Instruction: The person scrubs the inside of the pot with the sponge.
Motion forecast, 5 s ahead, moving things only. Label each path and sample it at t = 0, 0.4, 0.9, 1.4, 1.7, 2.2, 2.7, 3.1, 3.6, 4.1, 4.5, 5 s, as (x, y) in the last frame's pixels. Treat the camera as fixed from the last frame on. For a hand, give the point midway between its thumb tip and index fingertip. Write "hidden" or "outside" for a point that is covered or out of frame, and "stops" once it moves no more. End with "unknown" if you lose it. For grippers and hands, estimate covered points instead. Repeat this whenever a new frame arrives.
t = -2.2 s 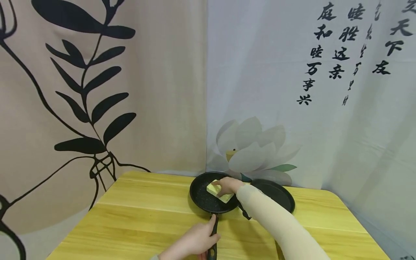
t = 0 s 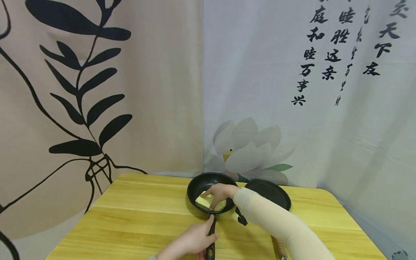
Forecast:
yellow sponge: (210, 202) (208, 203) (205, 201) (203, 198) (203, 196) (204, 193) (209, 192) (212, 194) (213, 194) (218, 189) (226, 182) (241, 176)
right hand: (201, 203) (198, 203) (195, 202) (194, 198) (194, 196) (196, 192) (200, 191) (203, 194) (205, 193) (210, 188) (219, 180) (233, 174)

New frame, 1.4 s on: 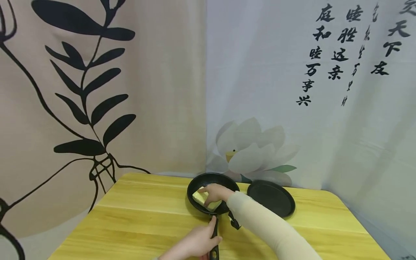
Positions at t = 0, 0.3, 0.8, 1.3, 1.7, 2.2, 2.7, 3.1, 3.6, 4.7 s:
yellow sponge: (206, 199) (206, 197) (207, 194) (212, 193) (215, 195) (216, 195) (221, 190) (230, 183) (245, 177) (284, 174)
right hand: (197, 199) (197, 196) (199, 193) (203, 192) (206, 194) (208, 194) (213, 189) (222, 181) (236, 175) (277, 171)

